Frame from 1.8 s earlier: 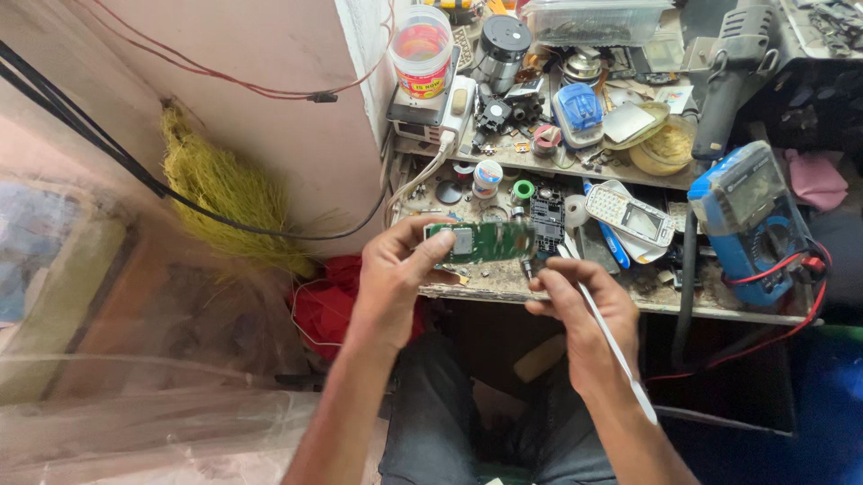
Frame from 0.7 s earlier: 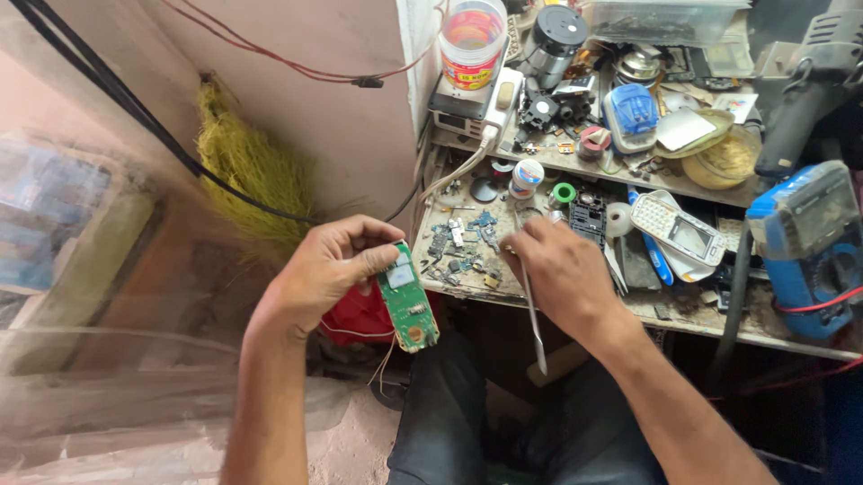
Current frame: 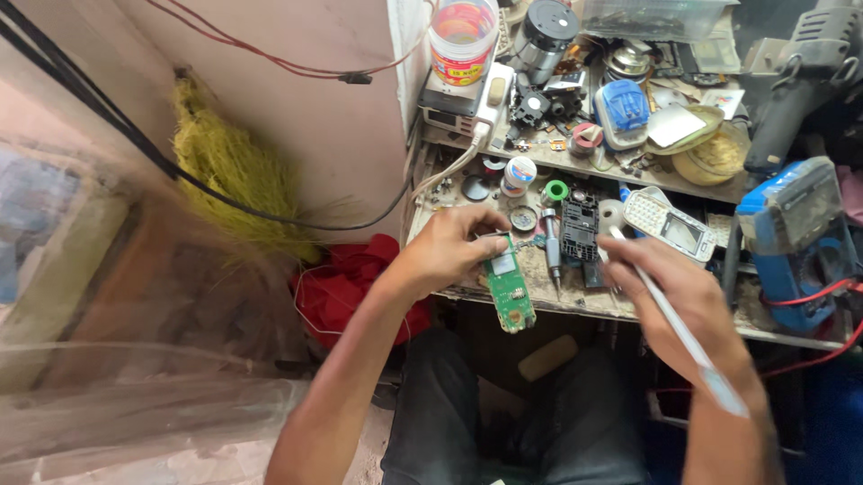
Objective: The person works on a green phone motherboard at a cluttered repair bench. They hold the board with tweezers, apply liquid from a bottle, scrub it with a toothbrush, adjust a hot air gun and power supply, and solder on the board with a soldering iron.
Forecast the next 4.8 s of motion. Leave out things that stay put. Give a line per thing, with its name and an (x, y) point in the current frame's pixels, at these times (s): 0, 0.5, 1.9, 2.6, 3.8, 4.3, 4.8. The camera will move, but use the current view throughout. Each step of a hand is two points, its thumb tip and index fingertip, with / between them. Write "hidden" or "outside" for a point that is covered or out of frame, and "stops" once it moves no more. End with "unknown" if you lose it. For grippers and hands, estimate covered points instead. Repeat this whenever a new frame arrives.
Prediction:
long flat metal scraper tool: (674, 321) (681, 320) (603, 232) (602, 240) stops
grey rectangular block: (634, 261) (634, 261) (634, 261) (634, 261) (650, 273) (585, 274) (517, 277)
left hand: (503, 245)/(506, 234) (511, 231)/(507, 212) (495, 314)/(496, 321) (508, 310)/(513, 327) (498, 306)/(511, 323) (500, 315)/(509, 324) (503, 314)/(509, 321)
right hand: (616, 273)/(607, 247) (664, 337)/(680, 369) (617, 273)/(621, 262) (650, 306)/(657, 280) (667, 296)/(692, 288) (623, 311)/(636, 277) (551, 307)/(558, 273)

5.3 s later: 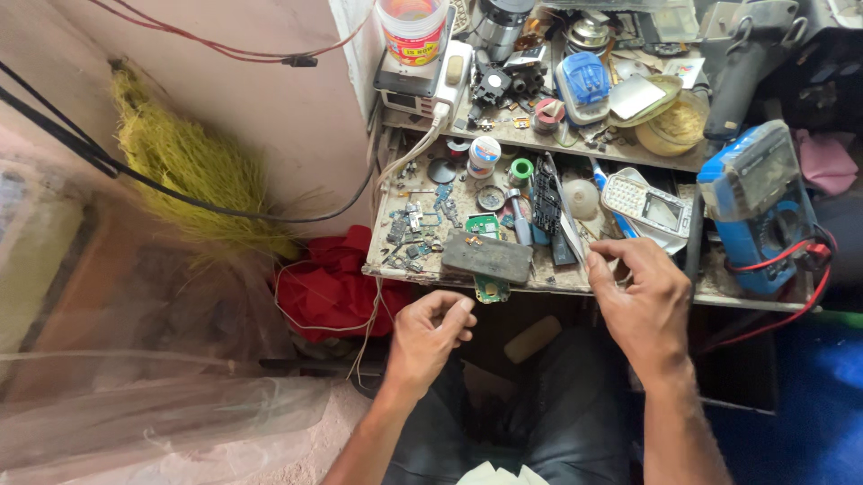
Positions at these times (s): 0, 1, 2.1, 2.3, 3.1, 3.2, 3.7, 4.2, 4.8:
metal tweezers: (573, 240) (546, 402) (423, 358) (421, 365) (440, 399) (438, 390) (509, 362) (462, 369) (457, 366)
blue multimeter: (759, 206) (759, 206) (767, 203) (780, 218) (511, 424) (505, 415) (614, 399) (696, 395) (667, 370)
left hand: (467, 306)/(472, 308) (537, 409)/(547, 371) (435, 357)/(440, 344) (430, 379)/(441, 356) (469, 427)/(468, 401) (466, 414)/(469, 395) (530, 383)/(517, 370) (481, 378)/(480, 373) (473, 375)/(474, 369)
right hand: (586, 258)/(592, 247) (561, 410)/(568, 390) (732, 262)/(820, 167) (751, 279)/(848, 192) (553, 461)/(526, 386) (548, 454)/(530, 378) (637, 445)/(665, 378) (691, 426)/(742, 378) (656, 399)/(708, 349)

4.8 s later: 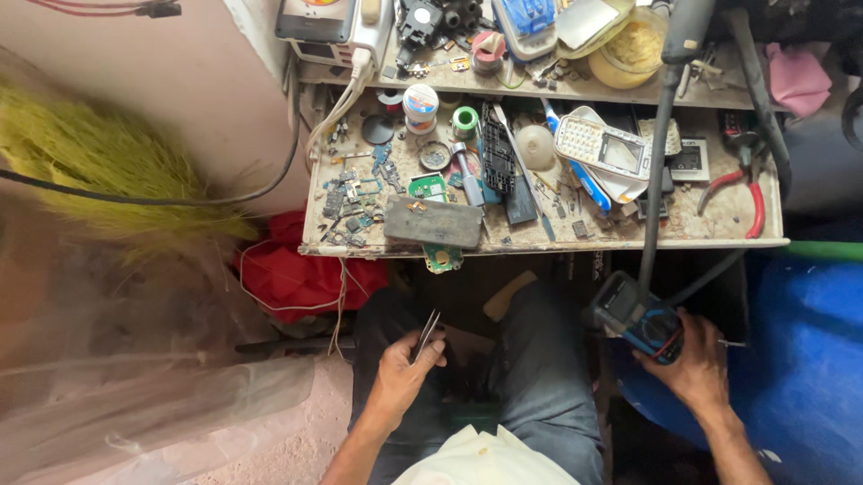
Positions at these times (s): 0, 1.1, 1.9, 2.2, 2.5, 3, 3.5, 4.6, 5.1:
metal tweezers: (425, 337) (415, 343) (406, 344) (404, 347) (406, 347) (403, 349) (402, 349) (392, 356) (390, 356)
left hand: (441, 345)/(443, 337) (421, 347)/(431, 340) (426, 337)/(424, 328) (424, 337)/(421, 329) (422, 341)/(421, 330) (422, 345)/(421, 334) (421, 341)/(419, 332) (411, 343)/(410, 328) (404, 348)/(406, 335)
right hand: (629, 347)/(678, 293) (820, 270)/(852, 246) outside (793, 17)/(832, 18) (777, 23)/(813, 7) (784, 29)/(810, 10) (782, 36)/(810, 15) (837, 15)/outside (840, 45)/outside

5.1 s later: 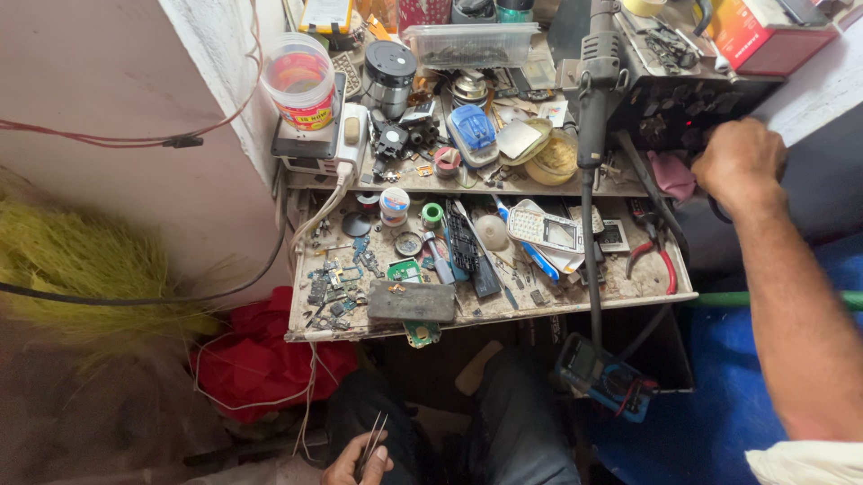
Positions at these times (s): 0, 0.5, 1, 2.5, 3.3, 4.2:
metal tweezers: (371, 442) (374, 437) (372, 439) (368, 443) (376, 416) (397, 438)
grey hot air gun: (597, 79) (597, 79) (597, 79) (598, 80) (532, 389) (422, 366)
left hand: (385, 431)/(386, 416) (390, 428)/(390, 412) (387, 427)/(388, 414) (380, 435)/(382, 420) (377, 419)/(394, 415) (407, 417)/(409, 412)
right hand: (694, 154)/(709, 147) (670, 138)/(698, 139) (709, 136)/(717, 123) (576, 121)/(604, 122) (458, 375)/(485, 352) (382, 354)/(398, 356)

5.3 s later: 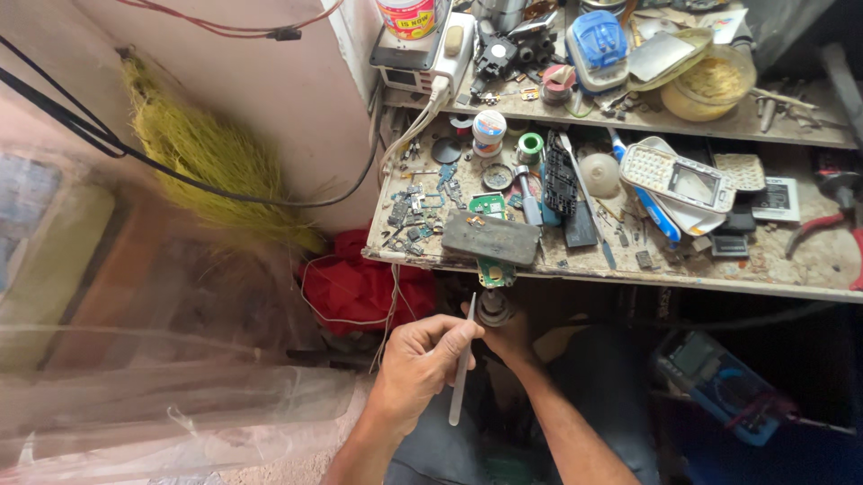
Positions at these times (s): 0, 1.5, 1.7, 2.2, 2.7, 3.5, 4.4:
metal tweezers: (464, 360) (480, 358) (484, 358) (489, 353) stops
left hand: (470, 328)/(481, 337) (480, 327)/(490, 339) (483, 325)/(495, 338) stops

